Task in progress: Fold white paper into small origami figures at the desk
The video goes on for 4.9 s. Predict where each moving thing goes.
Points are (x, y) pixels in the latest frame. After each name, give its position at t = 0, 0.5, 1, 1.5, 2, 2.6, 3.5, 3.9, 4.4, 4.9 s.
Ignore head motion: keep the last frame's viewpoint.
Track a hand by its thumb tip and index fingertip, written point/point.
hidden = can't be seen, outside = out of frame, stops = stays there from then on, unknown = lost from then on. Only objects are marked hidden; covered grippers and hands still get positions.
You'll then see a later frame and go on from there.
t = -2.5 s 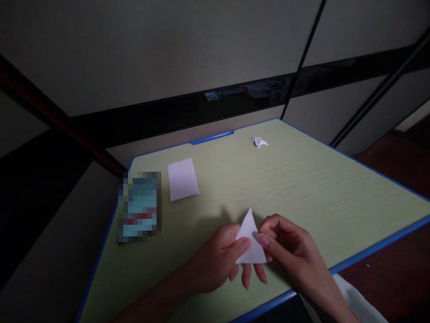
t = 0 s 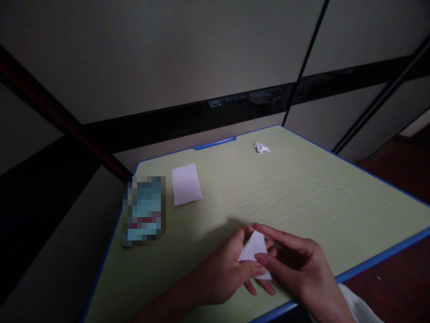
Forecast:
white origami paper: (255, 252) (259, 251) (259, 250) (259, 249) (258, 249) (267, 243) (245, 258) (246, 251) (266, 266) (269, 267)
left hand: (266, 270)/(266, 246) (260, 250)/(256, 260) (261, 249)/(257, 256) (258, 251)/(259, 270) (254, 253)/(257, 269) (253, 255)/(246, 268) (248, 228)/(241, 250) (249, 229)/(238, 246) (261, 245)/(245, 262) (258, 253)/(251, 266)
right hand: (256, 260)/(250, 227) (261, 251)/(253, 219) (261, 253)/(251, 216) (263, 249)/(252, 215) (264, 251)/(253, 216) (272, 245)/(261, 211) (251, 260)/(241, 223) (254, 252)/(247, 218) (263, 239)/(270, 256) (270, 238)/(278, 255)

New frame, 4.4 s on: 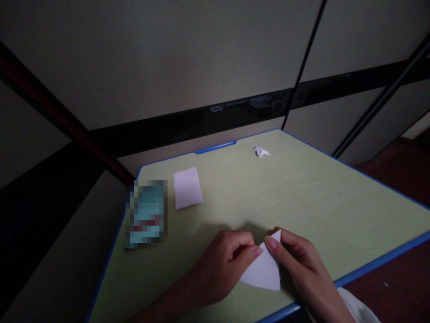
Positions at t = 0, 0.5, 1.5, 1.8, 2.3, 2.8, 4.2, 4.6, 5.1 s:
white origami paper: (265, 268) (268, 269) (255, 250) (253, 278) (239, 249) (244, 239) (273, 274) (263, 253) (269, 270)
left hand: (260, 247)/(245, 265) (258, 255)/(250, 268) (246, 229)/(240, 231) (254, 247)/(251, 254) (232, 221)/(231, 227) (232, 217)/(229, 223) (256, 263)/(273, 265) (257, 248)/(255, 259) (261, 263)/(254, 269)
right hand: (261, 242)/(269, 259) (269, 240)/(278, 258) (264, 248)/(266, 262) (256, 255)/(262, 283) (271, 256)/(285, 280) (265, 248)/(262, 229) (272, 243)/(270, 245) (258, 256)/(263, 255) (275, 247)/(265, 244)

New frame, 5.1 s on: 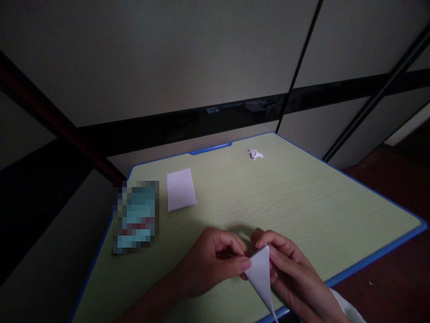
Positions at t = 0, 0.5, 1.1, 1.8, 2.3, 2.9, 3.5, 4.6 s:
white origami paper: (261, 274) (260, 279) (248, 266) (244, 252) (246, 249) (246, 252) (244, 242) (250, 246)
left hand: (253, 267)/(245, 273) (250, 268)/(242, 272) (245, 253)/(240, 249) (239, 242)/(240, 247) (247, 245)/(247, 254) (241, 237)/(241, 264) (242, 238)/(244, 263) (243, 242)/(225, 263)
right hand: (267, 250)/(257, 247) (271, 258)/(263, 256) (260, 252)/(257, 254) (252, 240)/(249, 242) (256, 241)/(254, 245) (258, 241)/(257, 245) (260, 240)/(260, 247) (256, 244)/(257, 263)

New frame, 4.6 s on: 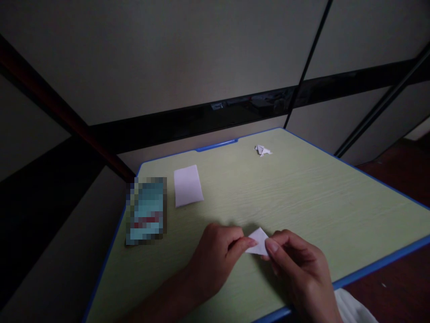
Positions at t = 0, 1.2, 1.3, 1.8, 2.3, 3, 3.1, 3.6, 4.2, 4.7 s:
white origami paper: (258, 242) (263, 298) (264, 295) (268, 283) (274, 288) (252, 224) (252, 227) (238, 226) stops
left hand: (251, 238)/(233, 258) (267, 271)/(246, 288) (269, 269)/(237, 280) (254, 252)/(239, 282) (263, 259)/(232, 280) (239, 219)/(237, 239) (242, 224)/(241, 243) (237, 216)/(227, 237) (235, 216)/(225, 235) (236, 220)/(240, 220)
right hand: (264, 241)/(265, 259) (263, 271)/(276, 304) (264, 268)/(282, 297) (270, 260)/(287, 288) (272, 269)/(283, 297) (259, 220)/(262, 237) (257, 222)/(260, 238) (240, 227)/(243, 238) (242, 227)/(257, 252) (245, 224)/(254, 247)

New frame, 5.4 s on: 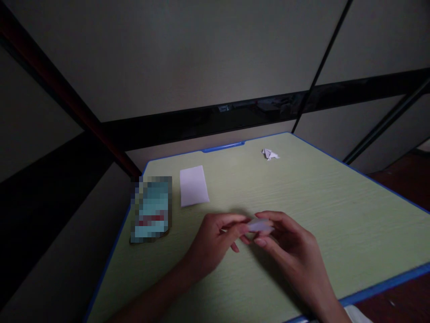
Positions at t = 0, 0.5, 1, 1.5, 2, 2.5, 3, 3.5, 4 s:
white origami paper: (258, 225) (258, 222) (248, 225) (253, 234) (252, 234) (244, 233) (244, 232) (255, 239) (249, 236)
left hand: (248, 226)/(258, 224) (250, 223)/(258, 228) (247, 217)/(249, 232) (253, 226)/(248, 235) (252, 230)/(251, 233) (246, 241)/(244, 223) (244, 240)/(246, 220) (244, 245)/(250, 249) (247, 231)/(249, 247)
right hand: (254, 234)/(255, 220) (264, 234)/(263, 226) (252, 231)/(257, 242) (252, 235)/(261, 248) (246, 248)/(262, 245) (239, 252)/(248, 239) (243, 248)/(246, 233) (272, 222)/(270, 238) (263, 225)/(263, 231)

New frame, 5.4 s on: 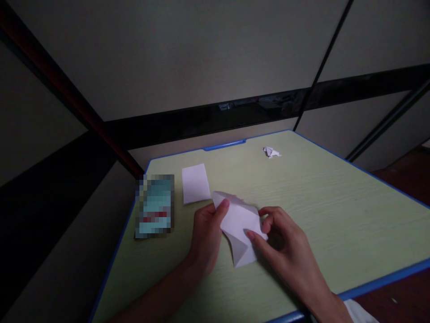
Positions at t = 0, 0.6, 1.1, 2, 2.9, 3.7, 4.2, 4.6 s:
white origami paper: (240, 227) (247, 227) (256, 230) (259, 256) (257, 262) (260, 263) (264, 265) (253, 261)
left hand: (230, 200)/(236, 205) (249, 223)/(244, 209) (253, 237)/(255, 219) (248, 226)/(264, 219) (252, 226)/(250, 235) (255, 233)/(261, 227) (252, 224)/(255, 234) (248, 221)/(247, 237)
right hand: (253, 230)/(266, 239) (253, 232)/(251, 213) (265, 225)/(259, 209) (275, 224)/(275, 218) (261, 232)/(261, 229) (262, 238)/(262, 237) (273, 227)/(268, 226) (263, 233)/(256, 234)

